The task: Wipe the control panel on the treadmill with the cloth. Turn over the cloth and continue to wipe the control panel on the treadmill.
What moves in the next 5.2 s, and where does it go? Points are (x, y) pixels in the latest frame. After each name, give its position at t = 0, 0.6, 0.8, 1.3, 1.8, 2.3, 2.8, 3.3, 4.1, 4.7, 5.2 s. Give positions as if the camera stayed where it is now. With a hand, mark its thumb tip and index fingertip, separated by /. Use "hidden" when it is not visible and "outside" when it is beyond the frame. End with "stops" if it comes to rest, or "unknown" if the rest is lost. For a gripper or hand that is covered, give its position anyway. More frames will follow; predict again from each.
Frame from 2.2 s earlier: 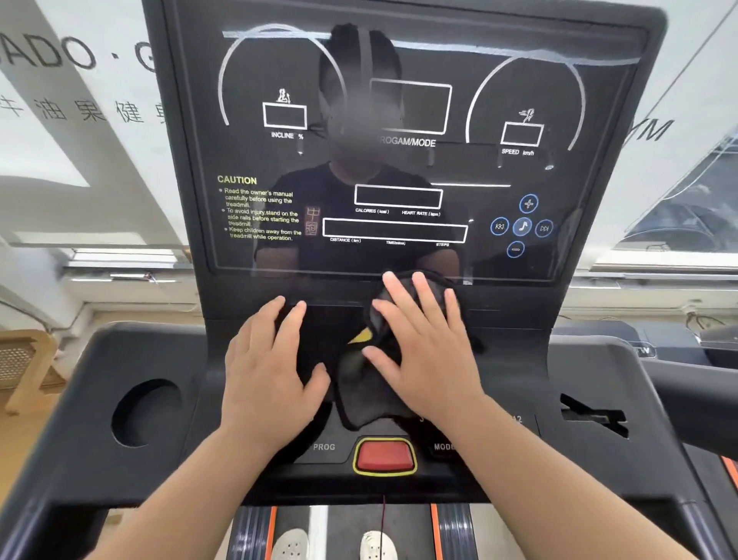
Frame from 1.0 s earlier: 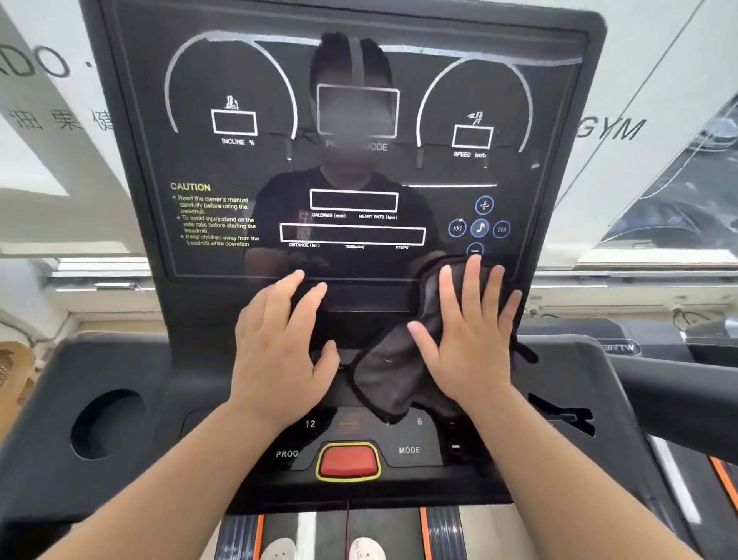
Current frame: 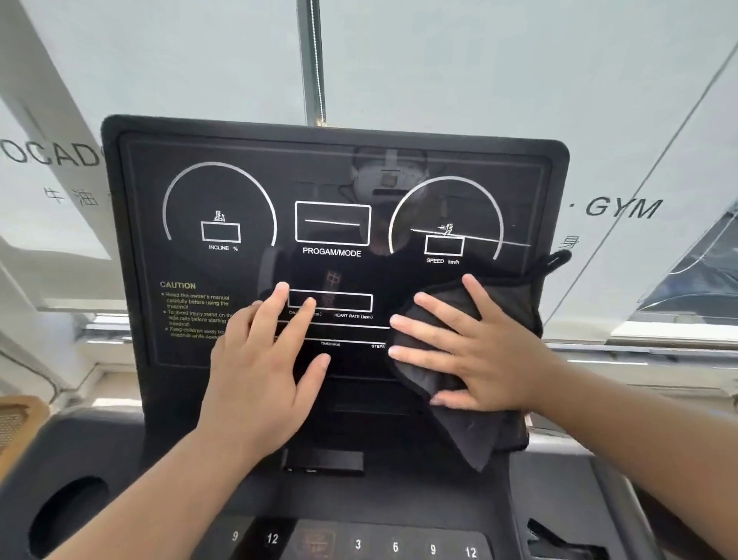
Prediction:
yellow and dark gray cleaning cloth: (470, 358) (428, 297) (464, 339) (430, 225) (494, 293) (420, 383) (437, 492) (434, 523) (444, 433) outside outside
left hand: (322, 354)/(304, 306) (332, 364)/(305, 307) (335, 365)/(305, 307) (341, 369)/(307, 307) (339, 372)/(305, 307) (321, 389)/(304, 332) (371, 517)/(359, 453) (408, 483)/(405, 494) (397, 345)/(380, 356) outside (390, 504)/(382, 507)
right hand: (432, 388)/(395, 336) (355, 332)/(359, 227) (409, 374)/(394, 294) (352, 219)/(395, 125) (427, 294)/(444, 217) (363, 390)/(386, 320) (455, 456)/(443, 409) (479, 442)/(471, 452) (530, 401)/(535, 394) outside (466, 514)/(466, 512)

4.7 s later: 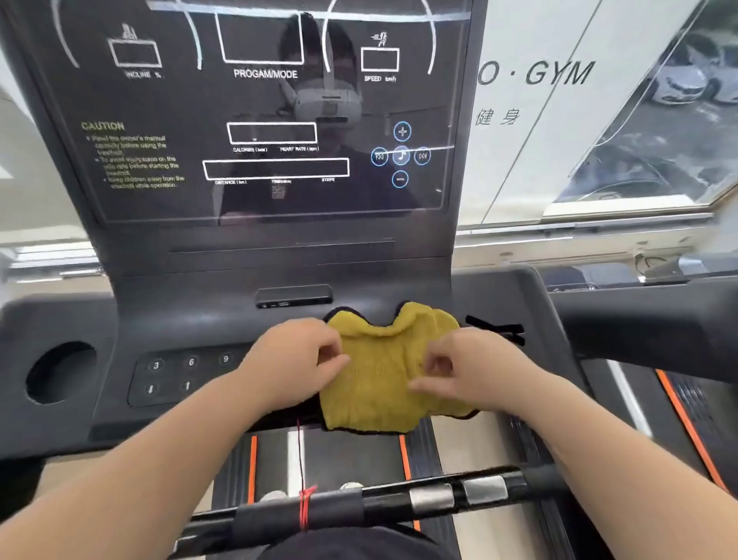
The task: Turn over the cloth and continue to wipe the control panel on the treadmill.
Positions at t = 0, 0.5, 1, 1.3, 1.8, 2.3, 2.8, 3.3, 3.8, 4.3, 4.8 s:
yellow and dark gray cleaning cloth: (386, 367) (396, 372) (410, 336) (407, 318) (421, 343) (437, 348) (367, 355) (308, 374) (285, 372) (177, 368) (205, 359)
left hand: (348, 360)/(334, 366) (355, 315)/(349, 321) (331, 327)/(325, 313) (266, 346)/(250, 337) (245, 337)/(232, 333) (241, 337)/(231, 331) (190, 346)/(172, 337) (124, 367)/(123, 355) (100, 380)/(118, 357) (64, 360)/(85, 349) (99, 326)/(112, 290)
right hand: (410, 383)/(435, 377) (418, 313)/(418, 312) (380, 334)/(424, 294) (342, 314)/(393, 267) (368, 327)/(421, 274) (397, 348)/(421, 284) (315, 373)/(329, 308) (240, 400)/(277, 332) (218, 365)/(275, 317) (120, 370)/(149, 303) (144, 350)/(188, 288)

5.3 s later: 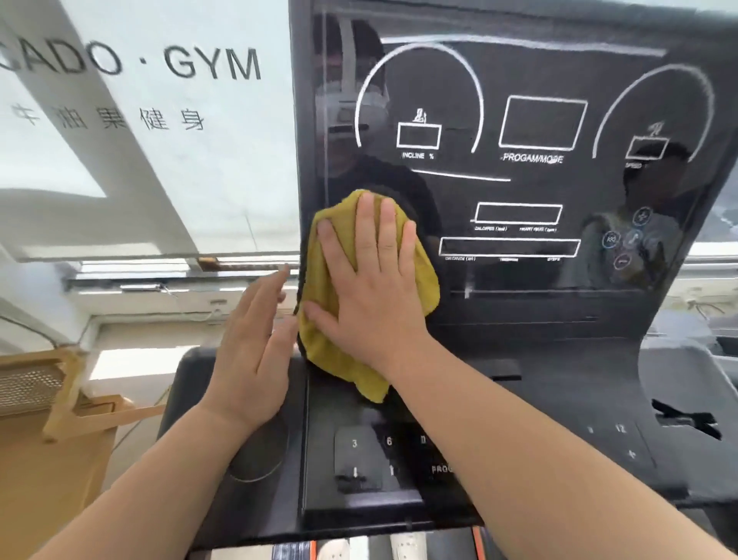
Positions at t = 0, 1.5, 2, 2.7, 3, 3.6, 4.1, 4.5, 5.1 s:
yellow and dark gray cleaning cloth: (367, 291) (409, 147) (422, 213) (432, 298) (503, 204) (493, 301) (582, 121) (522, 293) (612, 120)
left hand: (285, 314)/(287, 270) (291, 274)/(303, 224) (292, 270)/(305, 225) (351, 305)/(303, 234) (391, 322)/(342, 264) (432, 349)/(410, 306) (431, 350)/(409, 311) (444, 340)/(430, 294) (475, 343)/(454, 296)
right hand: (308, 296)/(330, 215) (350, 162)/(340, 70) (381, 218)/(344, 173) (399, 307)/(362, 277) (457, 201)/(425, 157) (460, 307)/(429, 280) (521, 120)/(516, 47) (482, 302)/(456, 266) (548, 122)/(555, 40)

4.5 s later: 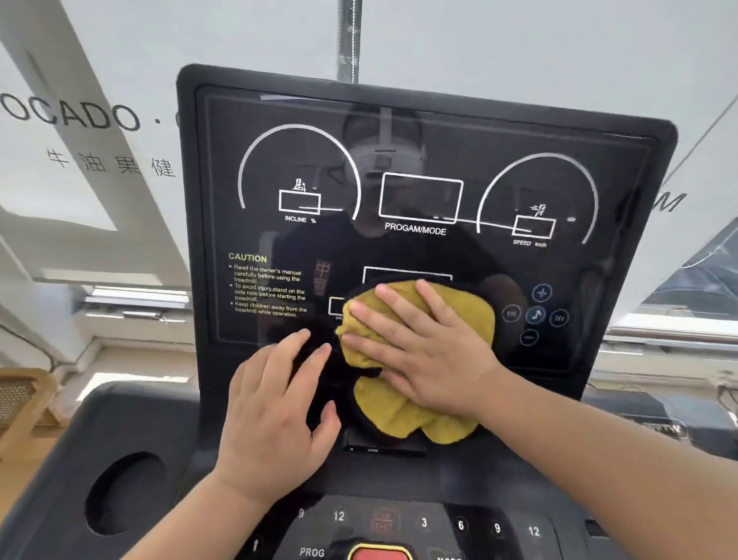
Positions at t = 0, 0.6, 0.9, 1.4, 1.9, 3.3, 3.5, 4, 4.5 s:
yellow and dark gray cleaning cloth: (420, 358) (490, 194) (441, 343) (532, 207) (487, 366) (579, 242) (568, 251) (515, 459) (489, 533)
left hand: (324, 401)/(318, 350) (356, 408)/(347, 355) (353, 407)/(345, 353) (377, 404)/(359, 347) (414, 423)/(404, 363) (419, 435)/(404, 371) (422, 432)/(403, 371) (415, 436)/(402, 369) (403, 524)/(380, 475)
right hand: (382, 363)/(350, 324) (427, 191)/(426, 120) (398, 344)/(374, 296) (473, 220)/(459, 149) (448, 372)/(427, 325) (525, 251)/(535, 173) (523, 243)/(557, 171) (477, 435)/(520, 381) (431, 516)/(456, 443)

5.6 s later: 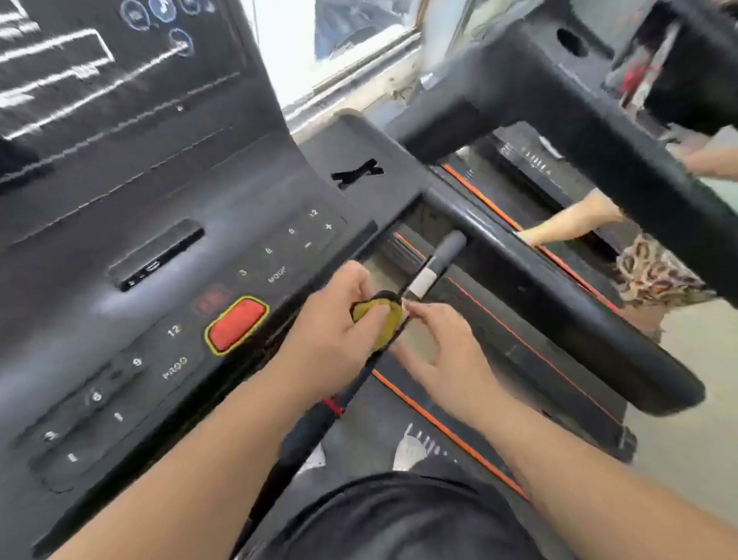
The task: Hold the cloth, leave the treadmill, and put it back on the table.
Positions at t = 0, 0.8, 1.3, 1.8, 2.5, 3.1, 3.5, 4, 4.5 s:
yellow and dark gray cleaning cloth: (377, 318) outside outside outside outside outside outside outside hidden
left hand: (387, 302)/(367, 305) outside outside outside outside outside outside outside unknown
right hand: (391, 347)/(399, 311) outside outside outside outside outside outside outside unknown

